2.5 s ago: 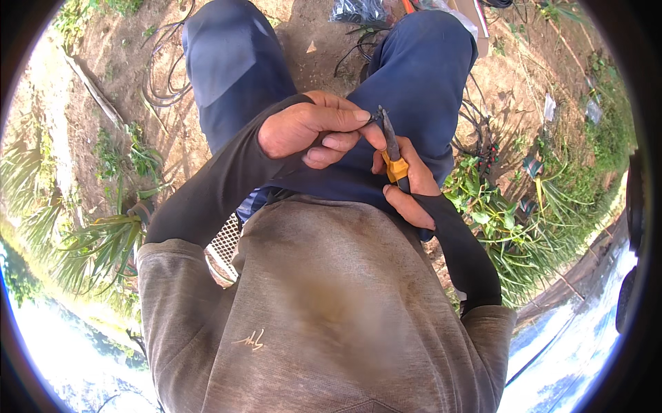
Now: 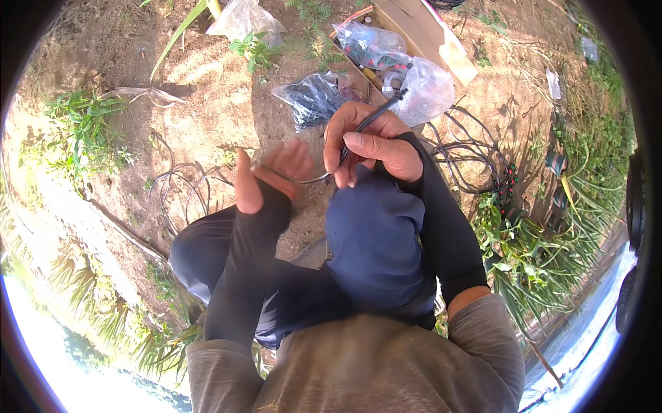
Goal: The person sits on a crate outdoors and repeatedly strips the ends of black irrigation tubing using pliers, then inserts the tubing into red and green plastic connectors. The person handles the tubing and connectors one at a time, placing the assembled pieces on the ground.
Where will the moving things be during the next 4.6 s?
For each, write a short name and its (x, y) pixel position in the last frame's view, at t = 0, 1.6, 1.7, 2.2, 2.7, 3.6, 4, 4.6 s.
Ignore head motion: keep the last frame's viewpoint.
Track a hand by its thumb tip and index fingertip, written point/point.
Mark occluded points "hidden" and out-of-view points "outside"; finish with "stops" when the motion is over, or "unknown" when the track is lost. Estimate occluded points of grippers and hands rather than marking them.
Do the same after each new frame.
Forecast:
black irrigation tubing: (362, 126) (253, 147) (251, 146) (238, 140) (300, 69) (336, 314) (345, 330) (326, 326)
small black plastic tubing clip: hidden hidden hidden hidden hidden (320, 325) (299, 342) (312, 349)
left hand: (234, 146)/(269, 142) (342, 104)/(334, 103) (341, 105)/(333, 104) (327, 107)/(302, 92) (279, 79)/(296, 94) (319, 339)/(314, 309) (295, 346)/(299, 334) (306, 351)/(308, 339)
right hand: (352, 131)/(337, 136) (352, 87)/(347, 80) (350, 86)/(346, 79) (340, 92)/(338, 85) (353, 80)/(354, 77) (338, 324)/(331, 306) (347, 345)/(340, 312) (333, 330)/(333, 325)

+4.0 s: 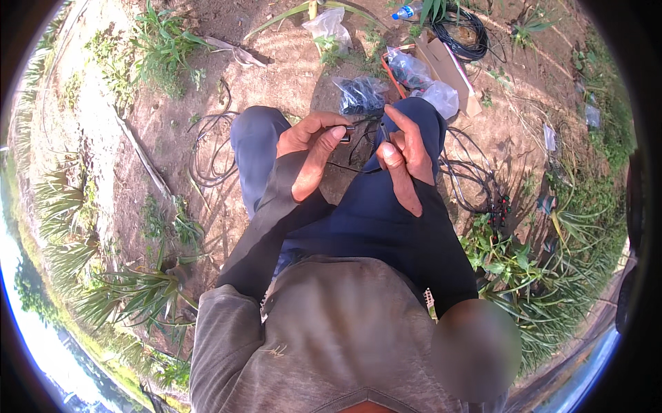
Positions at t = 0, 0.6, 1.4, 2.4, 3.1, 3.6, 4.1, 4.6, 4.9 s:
black irrigation tubing: (383, 132) (359, 157) (358, 172) (375, 145) (374, 195) (367, 210) (365, 220) stops
small black plastic tubing clip: (344, 134) (347, 159) (350, 175) hidden (374, 204) (375, 212) (371, 219) stops
left hand: (342, 131)/(348, 125) (344, 154)/(347, 147) (345, 174)/(350, 166) (362, 169)/(366, 151) (355, 200)/(360, 216) (355, 214)/(356, 225) (360, 226)/(366, 226) (361, 226)/(364, 221) (350, 225)/(356, 213)
right hand: (384, 142)/(382, 118) (365, 162)/(365, 159) (359, 177)/(363, 176) (368, 159)/(365, 162) (383, 194)/(378, 193) (380, 210)/(380, 206) (382, 222)/(379, 211) (381, 224)/(380, 214) (372, 215)/(379, 226)

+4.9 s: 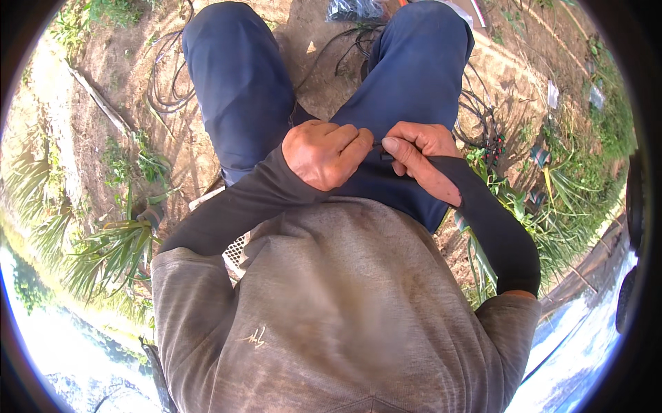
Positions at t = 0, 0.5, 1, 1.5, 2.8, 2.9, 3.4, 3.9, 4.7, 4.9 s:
black irrigation tubing: (375, 146) (374, 145) (382, 148) (352, 144) (363, 138) (366, 136) (381, 149) (392, 102) (396, 46) (380, 43)
small black plastic tubing clip: (386, 155) (380, 157) (386, 149) (384, 139) (372, 150) (372, 149) (385, 131) (400, 109) (402, 56) (382, 57)
left hand: (352, 153)/(363, 138) (360, 145)/(361, 140) (382, 140)/(365, 166) (367, 121)/(378, 163) (354, 143)/(354, 130) (355, 141)/(356, 132) (377, 140)/(360, 162) (379, 88)/(383, 132) (381, 60)/(386, 72) (368, 44)/(363, 55)
right hand: (385, 143)/(391, 157) (384, 139)/(382, 161) (390, 154)/(397, 147) (393, 144)/(392, 128) (379, 133)/(382, 163) (377, 134)/(378, 162) (377, 153)/(385, 153) (400, 107)/(398, 88) (400, 71)/(398, 35) (403, 61)/(402, 37)

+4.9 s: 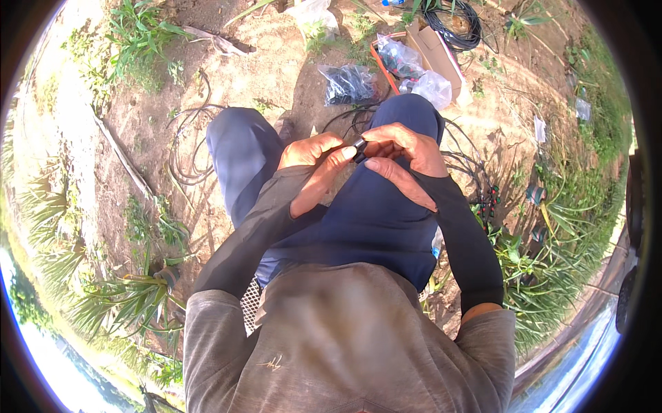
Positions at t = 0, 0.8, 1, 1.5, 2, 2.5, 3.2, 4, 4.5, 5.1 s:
black irrigation tubing: (358, 145) (364, 53) (370, 54) (378, 59) (378, 63) (378, 65) (373, 63) (391, 102) (389, 163) (390, 179)
small black plastic tubing clip: (360, 156) hidden hidden hidden hidden hidden hidden (392, 115) (388, 177) (378, 165)
red and green sprinkler connector: hidden hidden hidden hidden hidden hidden (404, 72) (437, 98) (420, 158) (421, 171)
left hand: (348, 148)/(346, 155) (357, 56)/(353, 55) (367, 59)/(362, 53) (372, 64)/(369, 56) (373, 68)/(370, 60) (373, 70)/(371, 62) (371, 66)/(366, 61) (383, 105)/(383, 108) (381, 172)/(377, 165) (383, 188)/(382, 178)
right hand: (375, 158)/(374, 137) (418, 79)/(416, 74) (416, 75)/(413, 72) (399, 71)/(402, 71) (399, 64)/(403, 62) (398, 72)/(397, 67) (409, 68)/(410, 71) (435, 103)/(431, 90) (411, 169)/(413, 152) (406, 181)/(411, 170)

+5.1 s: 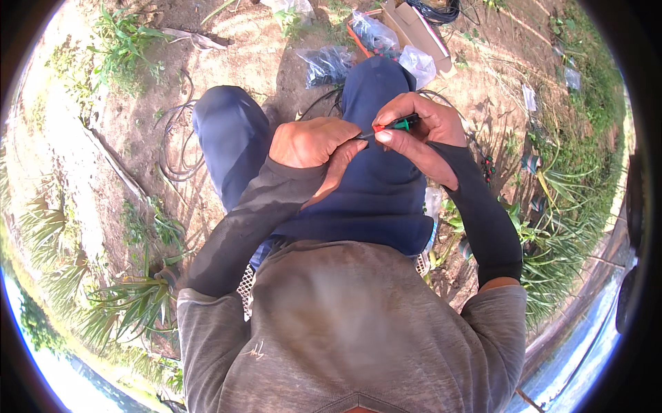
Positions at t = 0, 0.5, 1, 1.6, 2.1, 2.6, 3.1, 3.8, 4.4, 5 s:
yellow-handled needle-nose pliers: hidden (390, 162) (390, 162) (403, 171) (404, 161) (389, 163) (387, 163) (386, 174) (383, 170) (386, 169)
black irrigation tubing: (364, 136) (289, 117) (204, 132) (251, 124) (328, 116) (337, 116) (340, 129) (354, 139) (359, 130) (359, 130)
small black plastic tubing clip: (352, 125) (345, 119) hidden hidden (368, 123) (361, 129) (360, 141) hidden hidden (354, 143)
red and green sprinkler connector: (395, 125) (343, 92) (273, 84) (321, 82) (369, 91) (369, 96) (376, 114) (378, 122) stops
left hand: (358, 146)/(356, 137) (337, 112)/(337, 114) (288, 91)/(291, 103) (335, 87)/(336, 98) (363, 115)/(357, 118) (354, 124)/(349, 126) (355, 138)/(348, 131) (354, 148)/(352, 146) (352, 136)/(350, 131) (352, 134)/(355, 140)
right hand: (381, 136)/(385, 125) (439, 104)/(431, 86) (381, 179)/(387, 177) (407, 179)/(403, 163) (418, 195)/(404, 152) (400, 193)/(387, 159) (392, 192)/(383, 157) (392, 200)/(371, 140) (389, 199)/(366, 139) (396, 191)/(371, 135)

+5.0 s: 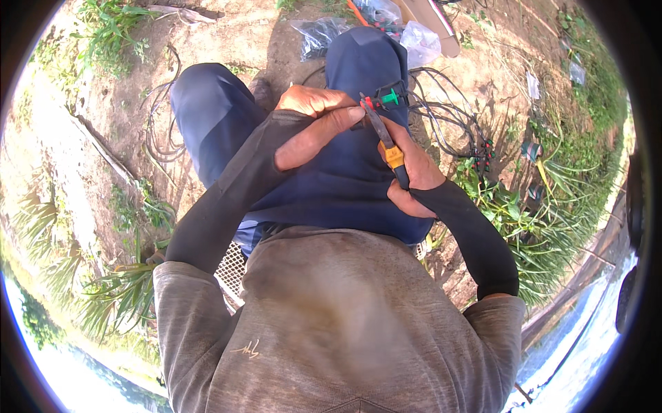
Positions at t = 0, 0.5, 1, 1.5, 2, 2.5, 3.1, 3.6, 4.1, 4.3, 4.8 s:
yellow-handled needle-nose pliers: (391, 153) (394, 136) (450, 70) (539, 132) (440, 178) hidden hidden hidden hidden hidden hidden
black irrigation tubing: (358, 106) (347, 88) (311, 44) (434, 78) (349, 99) (349, 99) (349, 99) (349, 99) (349, 99) (349, 99) hidden
coiled black irrigation tubing: (162, 124) (162, 124) (162, 124) (162, 124) (162, 124) (162, 124) (162, 124) (164, 62) (137, 92) (106, 96) (136, 132)
red and green sprinkler connector: (383, 99) (375, 72) (403, 25) (545, 129) (484, 152) stops
small black barbed connector: hidden hidden hidden hidden hidden hidden hidden hidden hidden (445, 34) (301, 113)
left hand: (357, 114)/(359, 121) (356, 90)/(355, 97) (434, 25)/(409, 33) (316, 52)/(321, 45) (340, 89)/(340, 80) (219, 44)/(211, 55) (207, 114)/(200, 105) (214, 93)/(214, 92) (57, 58)/(76, 42) (152, 44)/(172, 37) (278, 121)/(292, 116)
right hand: (401, 178)/(377, 115) (404, 170)/(388, 107) (423, 51)/(444, 50) (546, 125)/(549, 132) (443, 168)/(448, 171) (405, 66)/(402, 62) (404, 65)/(408, 62) (403, 50)/(408, 48) (437, 42)/(436, 43) (450, 38)/(444, 33) (316, 114)/(317, 104)

